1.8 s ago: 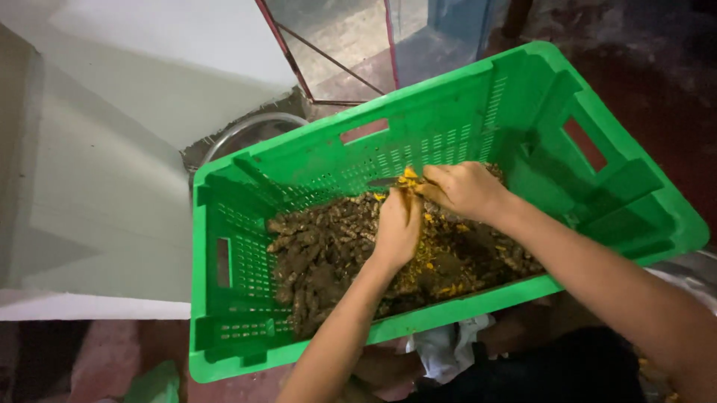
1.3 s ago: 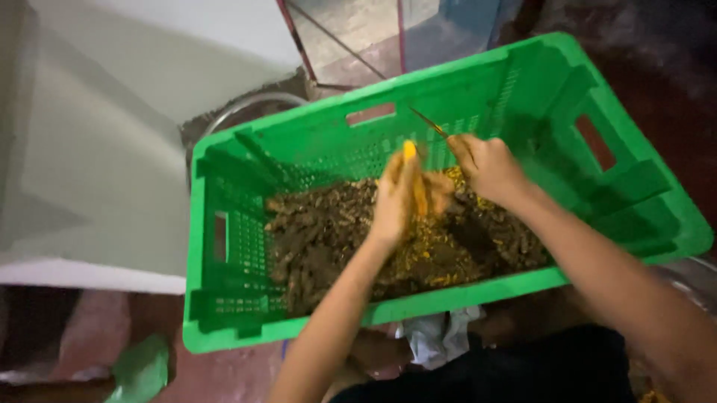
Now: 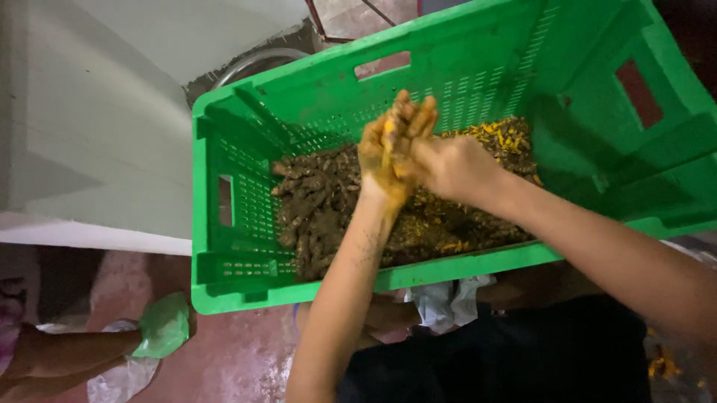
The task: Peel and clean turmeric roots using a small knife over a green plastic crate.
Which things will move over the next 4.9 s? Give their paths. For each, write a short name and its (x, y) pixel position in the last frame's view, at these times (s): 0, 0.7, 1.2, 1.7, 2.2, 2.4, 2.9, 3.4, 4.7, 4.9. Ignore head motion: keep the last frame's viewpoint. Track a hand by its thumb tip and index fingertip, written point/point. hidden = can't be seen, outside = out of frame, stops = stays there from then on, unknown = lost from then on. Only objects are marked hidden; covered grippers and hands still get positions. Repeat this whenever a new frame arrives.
small kitchen knife: (397, 174) (394, 177) (386, 190) (390, 193) (388, 185) (389, 137) (386, 158) (383, 164) (399, 153) (382, 180)
long curved turmeric root: (391, 137) (383, 147) (384, 153) (389, 156) (389, 158) (394, 159) (384, 145) (385, 150) (391, 140) (391, 143)
left hand: (385, 117)/(405, 96) (372, 119)/(389, 90) (374, 121)/(384, 88) (378, 123)/(387, 91) (379, 127)/(389, 97) (384, 124)/(396, 95) (381, 120)/(394, 91) (380, 130)/(379, 101) (382, 115)/(398, 83) (384, 114)/(402, 81)
right hand: (406, 173)/(419, 148) (406, 179)/(410, 150) (407, 186)/(416, 164) (410, 190)/(423, 169) (411, 182)/(423, 166) (413, 157)/(425, 141) (404, 160)/(421, 141) (398, 187)/(411, 165) (408, 159)/(418, 134) (408, 174)/(409, 158)

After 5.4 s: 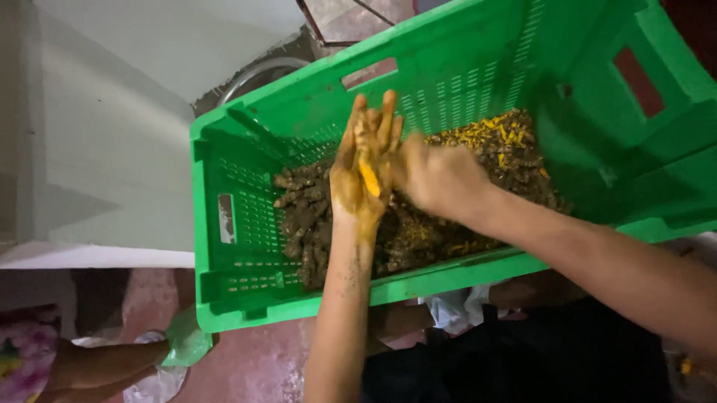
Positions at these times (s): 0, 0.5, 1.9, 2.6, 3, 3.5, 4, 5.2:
small kitchen knife: (381, 159) (358, 184) (372, 201) (370, 153) (370, 182) (365, 193) (364, 179) (381, 136)
long curved turmeric root: (365, 160) (367, 154) (367, 165) (372, 171) (377, 169) (369, 163) (379, 161) (389, 159)
left hand: (355, 130)/(365, 96) (357, 133)/(368, 99) (358, 136)/(370, 114) (361, 125)/(377, 117) (368, 128)/(390, 115) (350, 133)/(372, 107) (367, 130)/(391, 104) (376, 137)/(389, 105)
right hand: (388, 175)/(411, 142) (385, 190)/(402, 150) (394, 203)/(404, 167) (391, 169)/(414, 137) (392, 179)/(412, 141) (388, 206)/(397, 171) (388, 182)/(403, 147) (413, 154)/(426, 113)

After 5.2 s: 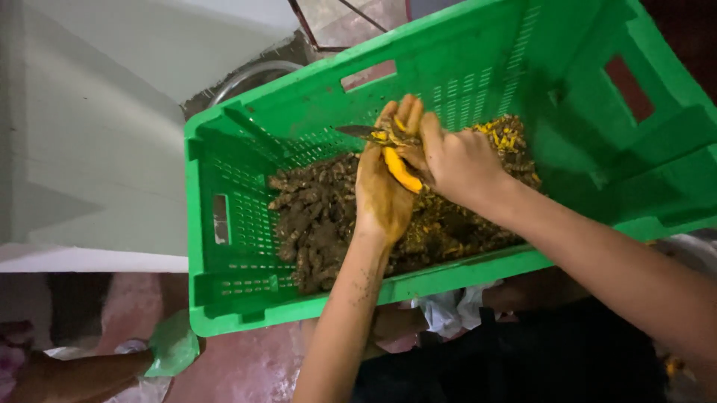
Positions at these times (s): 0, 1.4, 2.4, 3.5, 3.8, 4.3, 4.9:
small kitchen knife: (383, 137) (395, 136) (417, 96) (429, 89) (409, 130) (412, 126) (426, 96)
long curved turmeric root: (393, 159) (404, 160) (414, 167) (413, 167) (411, 171) (414, 152) (416, 151)
left hand: (381, 136)/(394, 106) (414, 149)/(394, 111) (415, 152)/(403, 118) (416, 156)/(419, 120) (411, 157)/(413, 127) (431, 158)/(411, 128) (419, 149)/(417, 140)
right hand: (416, 156)/(429, 115) (418, 144)/(434, 136) (420, 122)/(448, 105) (444, 114)/(458, 116) (427, 138)/(444, 119) (435, 136)/(454, 124) (440, 122)/(468, 112)

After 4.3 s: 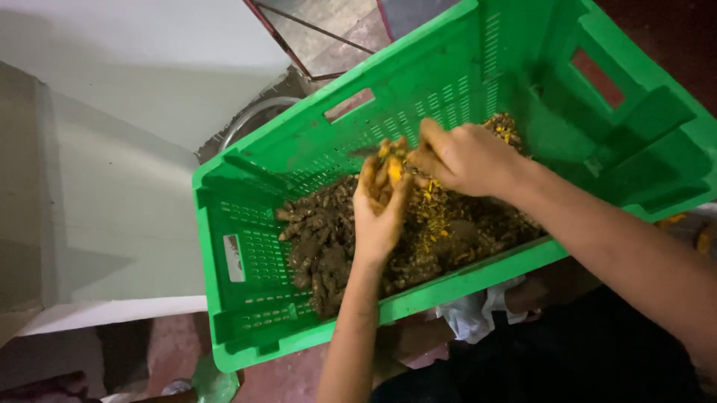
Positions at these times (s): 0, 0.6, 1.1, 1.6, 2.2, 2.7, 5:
small kitchen knife: (388, 151) (400, 120) (397, 133) (403, 122) (387, 154) (390, 136) hidden
long curved turmeric root: (394, 175) (396, 173) (379, 173) (372, 165) (385, 157) (388, 159) hidden
left hand: (410, 177)/(390, 152) (398, 171)/(395, 163) (390, 168)/(381, 162) (362, 160)/(358, 170) (375, 164)/(395, 158) (372, 164)/(398, 173) (388, 233)/(391, 205)
right hand: (410, 158)/(428, 142) (415, 142)/(442, 127) (413, 145)/(440, 136) (404, 165)/(416, 171) (406, 160)/(419, 151) (409, 147)/(429, 144) unknown

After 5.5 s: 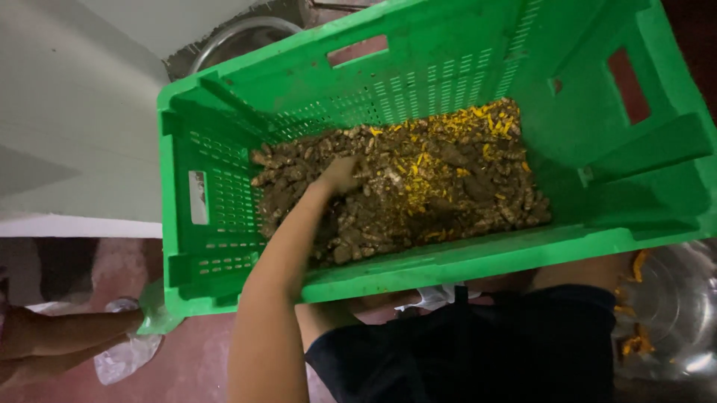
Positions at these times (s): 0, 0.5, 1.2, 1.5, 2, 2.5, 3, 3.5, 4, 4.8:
small kitchen knife: hidden hidden (314, 143) (314, 144) (313, 145) (311, 140) (309, 156) (314, 154) (315, 144) (326, 111)
short ringed turmeric root: hidden (371, 87) (343, 98) (346, 101) (343, 104) (342, 101) (345, 112) (339, 110) (335, 108) (346, 117)
left hand: (363, 178)/(361, 167) (364, 73)/(390, 58) (324, 75)/(328, 50) (326, 75)/(327, 54) (328, 74)/(330, 58) (325, 71)/(333, 62) (334, 67)/(325, 63) (324, 66)/(321, 54) (318, 78)/(316, 67) (331, 71)/(331, 68)

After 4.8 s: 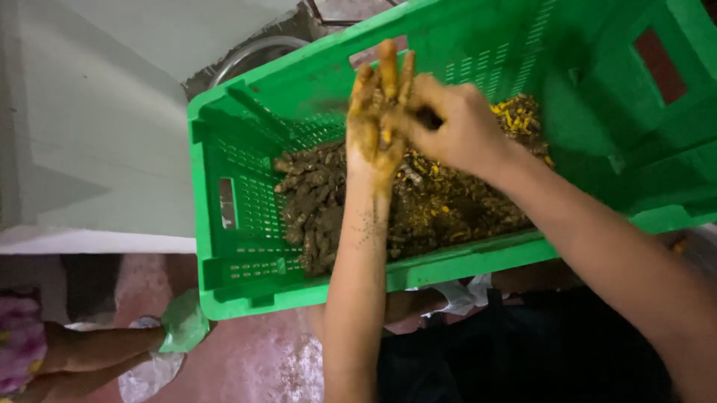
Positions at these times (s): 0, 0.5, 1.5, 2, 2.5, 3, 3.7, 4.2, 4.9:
small kitchen knife: (364, 110) (364, 127) (363, 90) (403, 69) (350, 142) (355, 131) (352, 141) (354, 137) (369, 98)
short ringed turmeric root: (380, 116) (379, 112) (381, 116) (381, 98) (362, 104) (369, 113) (363, 113) (365, 113) (381, 117)
left hand: (365, 74)/(366, 71) (361, 108)/(359, 75) (361, 77)/(363, 63) (362, 64)/(395, 51) (349, 90)/(356, 47) (363, 88)/(355, 80) (354, 87)/(344, 78) (358, 89)/(349, 82) (364, 92)/(363, 88)
right hand: (387, 126)/(401, 111) (389, 135)/(409, 132) (386, 102)/(396, 94) (382, 118)/(395, 122) (383, 149)/(400, 115) (378, 144)/(403, 104) (375, 148)/(397, 103) (379, 146)/(398, 120) (394, 114)/(417, 100)

